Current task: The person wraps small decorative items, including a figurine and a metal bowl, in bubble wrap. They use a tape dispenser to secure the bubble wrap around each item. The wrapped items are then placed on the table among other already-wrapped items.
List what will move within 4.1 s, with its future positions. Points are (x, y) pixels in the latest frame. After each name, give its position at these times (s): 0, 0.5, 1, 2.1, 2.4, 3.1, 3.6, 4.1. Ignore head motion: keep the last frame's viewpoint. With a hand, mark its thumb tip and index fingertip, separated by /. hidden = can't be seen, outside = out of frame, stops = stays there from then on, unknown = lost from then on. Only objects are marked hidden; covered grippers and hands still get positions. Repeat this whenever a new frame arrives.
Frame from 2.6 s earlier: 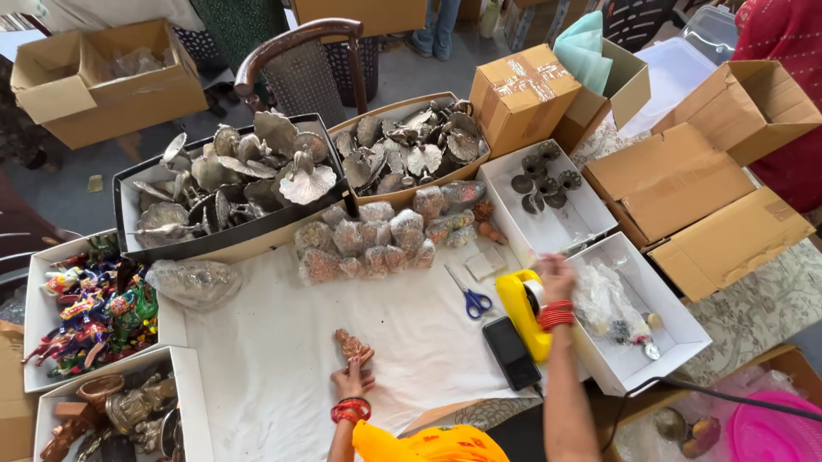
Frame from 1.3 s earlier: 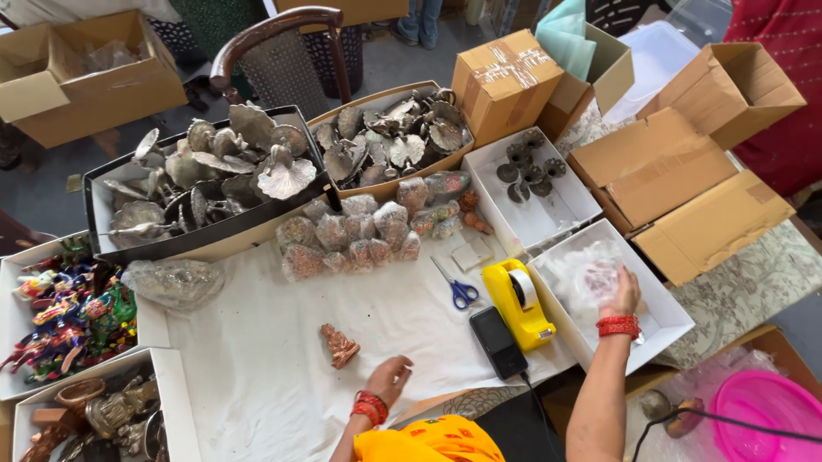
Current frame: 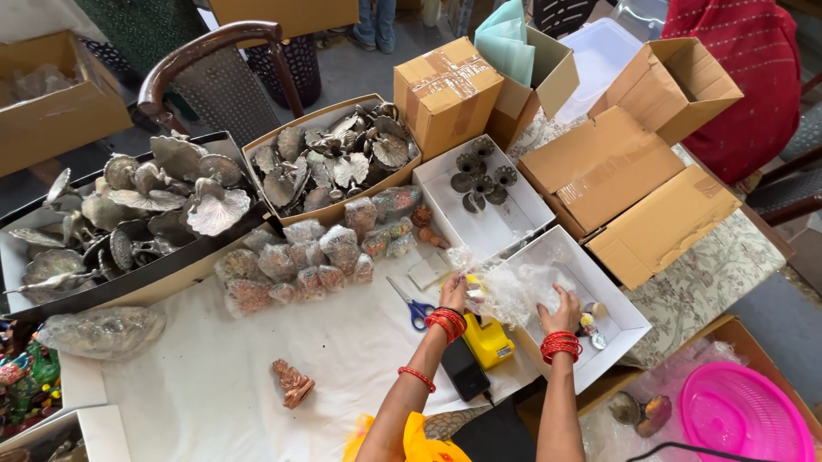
bubble wrap sheet: (502, 290) (484, 291) (475, 286) (242, 328) (245, 364) (271, 364) (257, 378) (259, 411)
crumpled clear plastic wrap: (524, 285) (493, 287) (484, 285) (528, 273) (514, 300) stops
left hand: (465, 277)/(470, 271) (455, 273)/(462, 270) (448, 270)/(451, 260) (287, 328)/(286, 315) (306, 377)/(320, 349) (303, 433)/(317, 412) (281, 440)/(278, 416) (214, 387)/(229, 382)
right hand: (536, 303)/(554, 283) (511, 303)/(504, 271) (504, 290)/(507, 278) (532, 272)/(537, 257) (362, 306)/(355, 293) (310, 330)/(313, 330) (311, 341)/(309, 317) (320, 422)/(315, 413)

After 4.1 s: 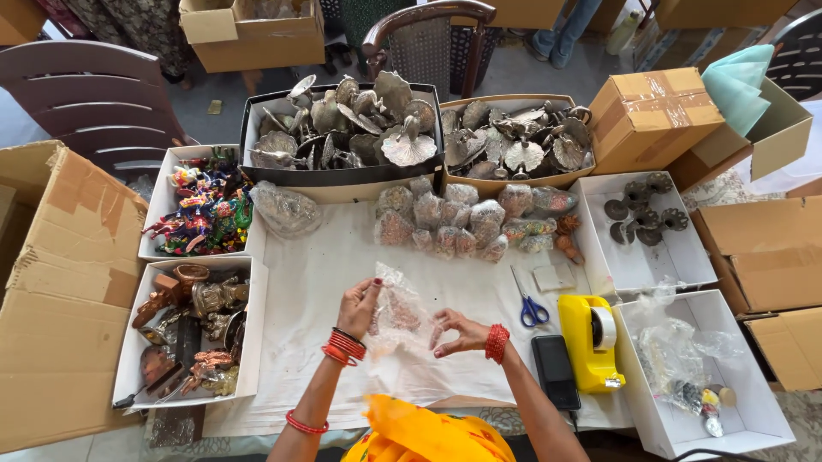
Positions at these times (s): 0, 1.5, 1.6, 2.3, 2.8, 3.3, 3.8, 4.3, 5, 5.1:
bubble wrap sheet: (401, 321) (391, 288) (390, 289) (392, 309) (393, 306) (383, 301) (379, 296) (381, 305) (323, 295) (317, 294)
left hand: (378, 284)/(385, 287) (370, 320)/(361, 314) (363, 321)/(352, 315) (418, 326)/(411, 323) (425, 325)/(417, 320) (421, 325)/(407, 336) (416, 320)/(414, 319) (407, 344)/(405, 335) (331, 316)/(329, 323) (331, 315)/(328, 313)
right hand: (438, 357)/(434, 347) (429, 288)/(430, 287) (436, 291)/(437, 288) (436, 311)/(439, 305) (436, 319)/(440, 309) (429, 324)/(433, 317) (431, 310)/(425, 303) (415, 287)/(417, 282) (388, 304)/(383, 306) (383, 307)/(375, 305)

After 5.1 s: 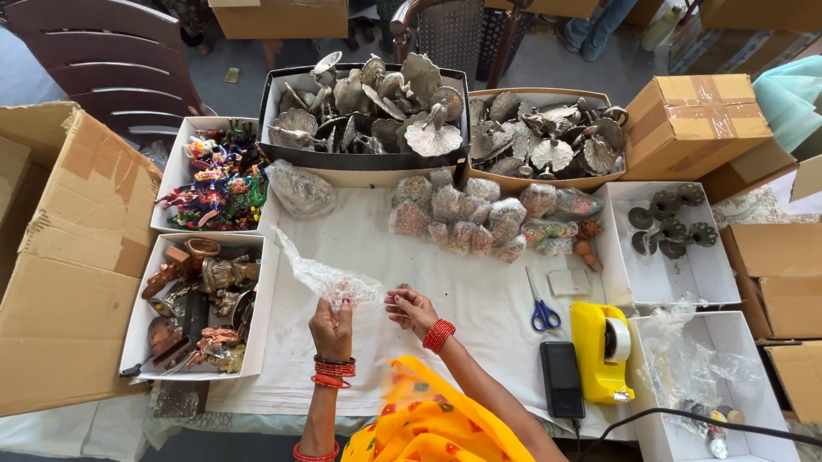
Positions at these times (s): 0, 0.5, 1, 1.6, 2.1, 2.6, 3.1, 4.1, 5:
small copper figurine: hidden hidden hidden (414, 301) (414, 301) (414, 301) (413, 302) (412, 304) (485, 279)
bubble wrap sheet: (331, 278) (337, 287) (333, 294) (333, 269) (341, 258) (352, 248) (365, 253) (336, 225) (427, 317)
left hand: (345, 301)/(342, 299) (337, 310)/(342, 288) (312, 308)/(316, 298) (319, 291)/(327, 274) (343, 269)/(342, 251) (357, 266)/(351, 241) (366, 269)/(365, 253) (358, 253)/(354, 243) (454, 335)/(463, 326)
right hand: (396, 296)/(389, 293) (402, 291)/(400, 286) (408, 294)/(414, 291) (399, 304)/(398, 304) (406, 333)/(384, 319) (396, 308)/(397, 303) (399, 307)/(398, 296) (396, 320)/(415, 283) (505, 284)/(496, 268)

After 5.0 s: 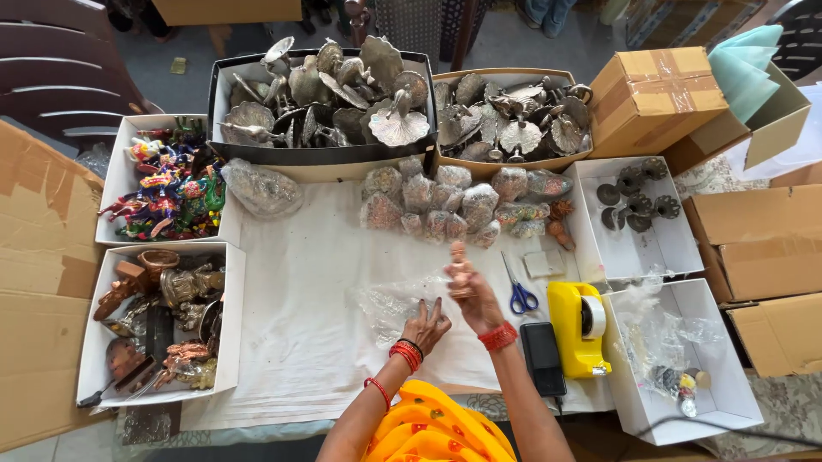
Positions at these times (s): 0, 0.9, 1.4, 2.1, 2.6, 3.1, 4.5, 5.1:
small copper figurine: (459, 271) (420, 296) (418, 302) (420, 303) (420, 303) hidden (427, 310) (428, 304)
bubble wrap sheet: (405, 311) (403, 306) (405, 308) (406, 305) (412, 307) (427, 297) (435, 309) (440, 305)
left hand: (433, 327)/(441, 317) (427, 356)/(424, 334) (418, 358)/(420, 350) (374, 324)/(355, 315) (391, 314)/(373, 293) (429, 303)/(424, 285) (416, 277)/(420, 275) (423, 273)/(423, 278)
right hand: (479, 274)/(469, 258) (424, 290)/(419, 291) (421, 302)/(425, 296) (438, 309)/(438, 300) (443, 320)/(432, 305) (444, 319)/(436, 308) (444, 318)/(440, 307) (447, 311)/(451, 303)

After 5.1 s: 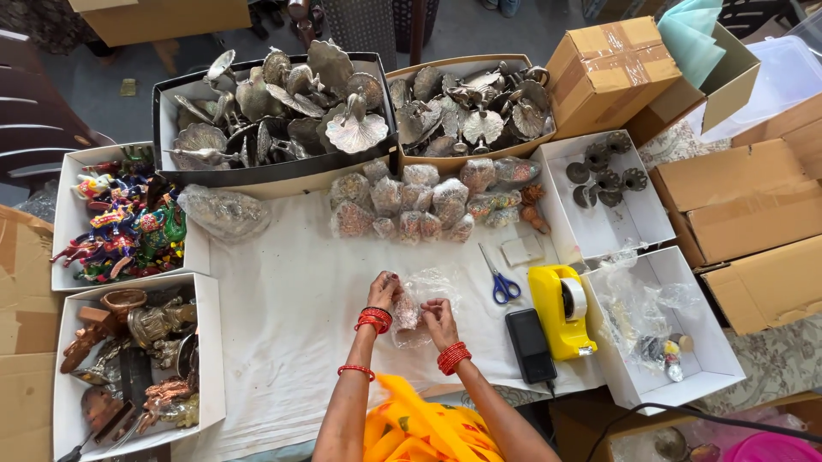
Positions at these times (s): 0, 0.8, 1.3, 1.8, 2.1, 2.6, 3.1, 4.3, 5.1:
bubble wrap sheet: (419, 305) (405, 311) (386, 312) (389, 314) (395, 309) (392, 304) (384, 303) (408, 311) (404, 307)
left hand: (398, 276)/(398, 281) (364, 281)/(376, 282) (354, 290)/(360, 293) (359, 287)/(364, 285) (365, 289)/(369, 287) (353, 286)/(360, 284) (350, 286)/(358, 285) (426, 295)/(424, 299) (401, 314)/(408, 313)
right hand: (425, 311)/(428, 303) (420, 303)/(426, 291) (400, 317)/(400, 306) (422, 299)/(417, 298) (434, 284)/(430, 286) (426, 282)/(422, 283) (388, 331)/(378, 313) (419, 306)/(422, 308) (418, 329)/(415, 333)

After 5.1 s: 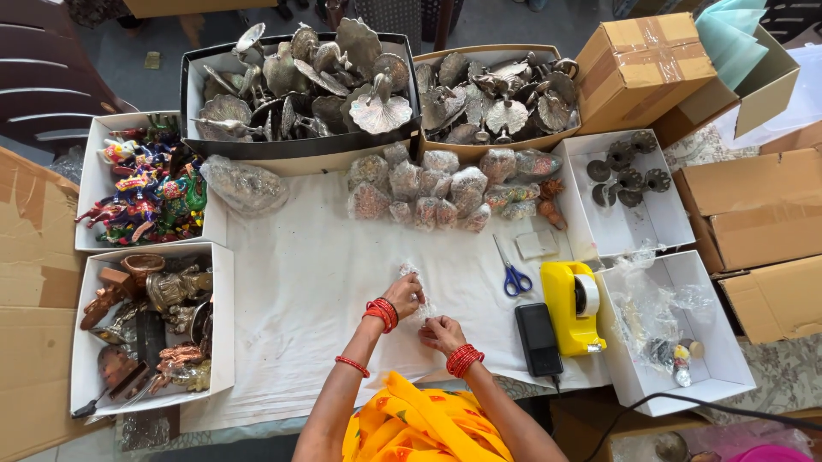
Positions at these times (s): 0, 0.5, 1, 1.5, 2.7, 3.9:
left hand: (414, 302)/(421, 302) (430, 295)/(422, 290) (417, 320)/(434, 296) (419, 329)/(427, 275) (390, 318)/(378, 309) (413, 297)/(409, 295)
right hand: (429, 318)/(426, 322) (429, 319)/(427, 323) (430, 318)/(430, 324) (429, 311)/(436, 294) (427, 309)/(415, 295) (428, 286)/(422, 273)

